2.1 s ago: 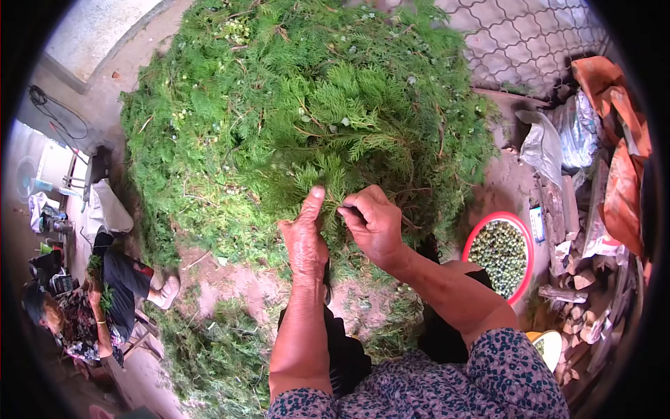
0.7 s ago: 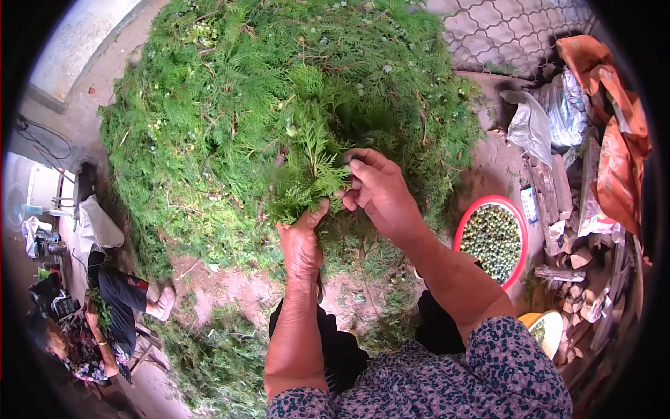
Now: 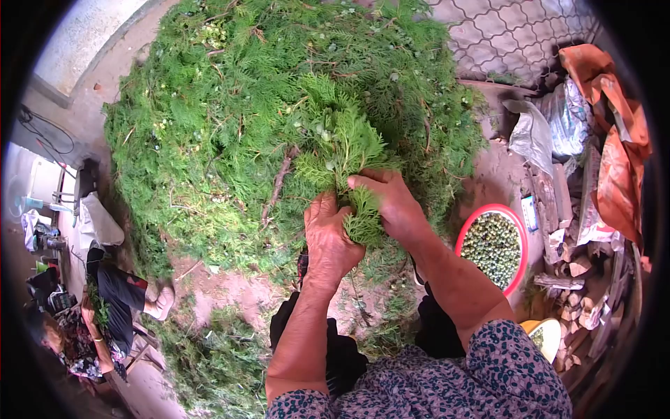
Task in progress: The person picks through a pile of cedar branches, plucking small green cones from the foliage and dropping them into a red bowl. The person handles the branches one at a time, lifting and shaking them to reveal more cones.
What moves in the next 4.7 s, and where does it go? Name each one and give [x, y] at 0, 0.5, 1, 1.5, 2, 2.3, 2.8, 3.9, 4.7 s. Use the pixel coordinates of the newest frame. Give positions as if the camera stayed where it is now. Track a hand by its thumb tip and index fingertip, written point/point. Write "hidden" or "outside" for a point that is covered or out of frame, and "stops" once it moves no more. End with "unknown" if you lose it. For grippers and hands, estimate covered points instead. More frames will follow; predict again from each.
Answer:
cedar branch with green cones: [340, 173] [338, 174] [336, 189] [338, 190] [339, 191] stops
left hand: [362, 228]/[353, 211] [323, 195]/[327, 186] [337, 206]/[327, 193] [344, 209]/[323, 188] [347, 205]/[328, 190] [347, 205]/[329, 194] [346, 205]/[328, 193] [340, 215]/[338, 206] [344, 200]/[329, 197]
right hand: [352, 179]/[347, 179] [342, 201]/[339, 196] [335, 224]/[342, 215] [359, 180]/[355, 174] [352, 198]/[350, 184] [353, 190]/[346, 179] [352, 188]/[345, 176] [359, 180]/[350, 168] [365, 171]/[355, 173]

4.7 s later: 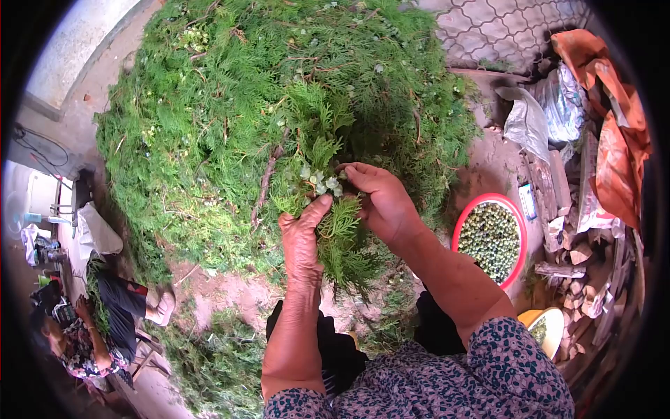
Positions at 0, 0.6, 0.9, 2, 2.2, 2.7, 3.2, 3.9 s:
left hand: [328, 200]/[313, 197] [338, 201]/[322, 201] [338, 201]/[330, 201] [324, 201]/[335, 199] [312, 212]/[329, 207] [331, 201]/[327, 193] [315, 204]/[309, 197] [318, 201]/[317, 192]
right hand: [348, 168]/[339, 170] [358, 162]/[347, 170] [377, 155]/[364, 160] [349, 172]/[341, 171] [364, 160]/[354, 155] [330, 198]/[335, 180] [337, 192]/[333, 186] [323, 197]/[325, 172]

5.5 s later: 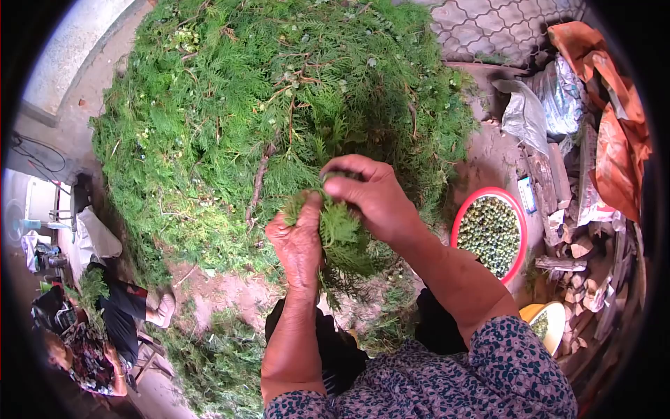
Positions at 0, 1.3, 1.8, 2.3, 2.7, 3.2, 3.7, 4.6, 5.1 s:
cedar branch with green cones: [333, 209] [362, 192] [354, 201] [333, 212] [343, 207] [350, 206] [338, 205] [342, 209] [310, 241]
left hand: [315, 195]/[316, 197] [321, 206]/[304, 191] [322, 203]/[308, 197] [326, 204]/[303, 187] [336, 204]/[315, 191] [348, 204]/[328, 187] [337, 200]/[313, 185] [307, 202]/[295, 185] [232, 225]/[253, 256]
right hand: [331, 184]/[327, 176] [525, 236]/[525, 236] [454, 202]/[447, 185] [337, 194]/[334, 179] [346, 196]/[342, 181] [353, 190]/[350, 186] [350, 191]/[348, 188] [425, 150]/[414, 145] [507, 222]/[509, 213]

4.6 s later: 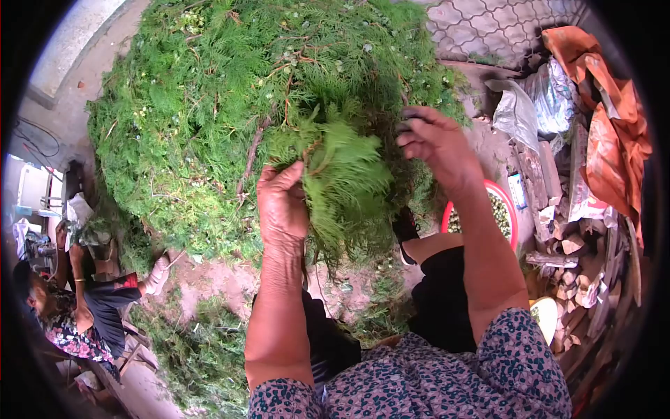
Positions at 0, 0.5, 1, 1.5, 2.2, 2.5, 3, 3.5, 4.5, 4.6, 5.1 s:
cedar branch with green cones: [335, 173] [302, 203] [299, 224] [310, 208] [304, 142] [283, 151] [258, 158] [266, 165] stops
left hand: [301, 163]/[290, 149] [224, 183]/[243, 214] [206, 193]/[223, 223] [190, 219]/[209, 232] [240, 192]/[237, 182] [260, 169]/[252, 166] [278, 170]/[274, 177] [298, 175]/[291, 164] [300, 161]/[297, 155] stops
right hand: [417, 119]/[406, 116] [498, 211]/[500, 203] [353, 257]/[349, 266] [342, 223]/[336, 212] [349, 209]/[358, 177] [332, 219]/[334, 181] [287, 180]/[288, 162] [301, 161]/[302, 168] [309, 155]/[311, 156] [310, 155]/[311, 157] [328, 126]/[320, 130]

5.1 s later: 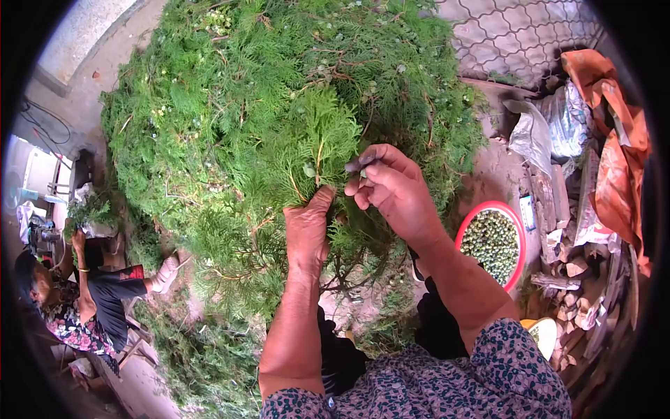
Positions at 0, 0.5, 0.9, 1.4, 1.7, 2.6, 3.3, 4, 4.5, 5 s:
cedar branch with green cones: [304, 186] [319, 193] [312, 186] [312, 184] [325, 190] [326, 196] [323, 199] [323, 198] [323, 194] [326, 202]
left hand: [333, 184]/[329, 177] [349, 192]/[336, 182] [331, 188]/[325, 181] [326, 191]/[315, 180] [327, 195]/[323, 178] [338, 198]/[333, 180] [334, 209]/[325, 193] [343, 198]/[339, 187] [335, 195]/[330, 184] [347, 204]/[336, 192]
right hand: [374, 159]/[365, 162] [346, 183]/[357, 164] [394, 136]/[387, 132] [391, 148]/[384, 143] [378, 151]/[375, 136] [363, 168]/[358, 157] [361, 160]/[358, 152] [370, 172]/[361, 151] [370, 162]/[363, 152] [351, 172]/[354, 148]

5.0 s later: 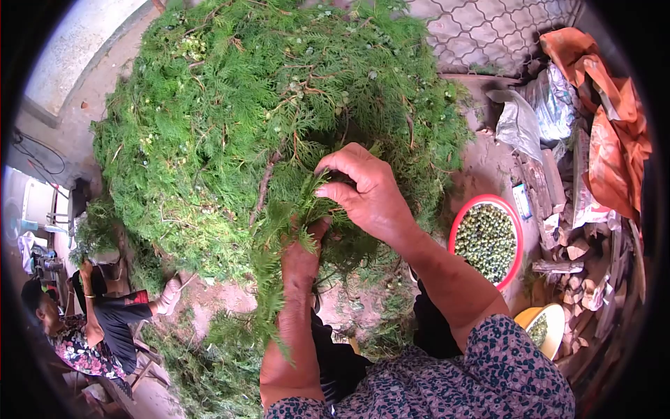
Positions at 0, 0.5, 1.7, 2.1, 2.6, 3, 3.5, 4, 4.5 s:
cedar branch with green cones: [304, 218] [305, 211] [313, 213] [308, 222] [316, 218] [298, 212] [312, 211] [385, 230] [444, 265]
left hand: [326, 217]/[316, 206] [320, 212]/[317, 203] [320, 215]/[312, 205] [328, 211]/[327, 203] [327, 213]/[319, 207] [326, 202]/[322, 193] [330, 219]/[334, 215] [355, 251]/[352, 226] [413, 289]/[409, 265]
right hand: [320, 188]/[321, 165] [339, 186]/[339, 171] [346, 160]/[339, 164] [363, 164]/[354, 166] [377, 140]/[365, 141] [336, 169]/[335, 165] [380, 151]/[378, 150] [508, 217]/[504, 207] [531, 260]/[537, 243]

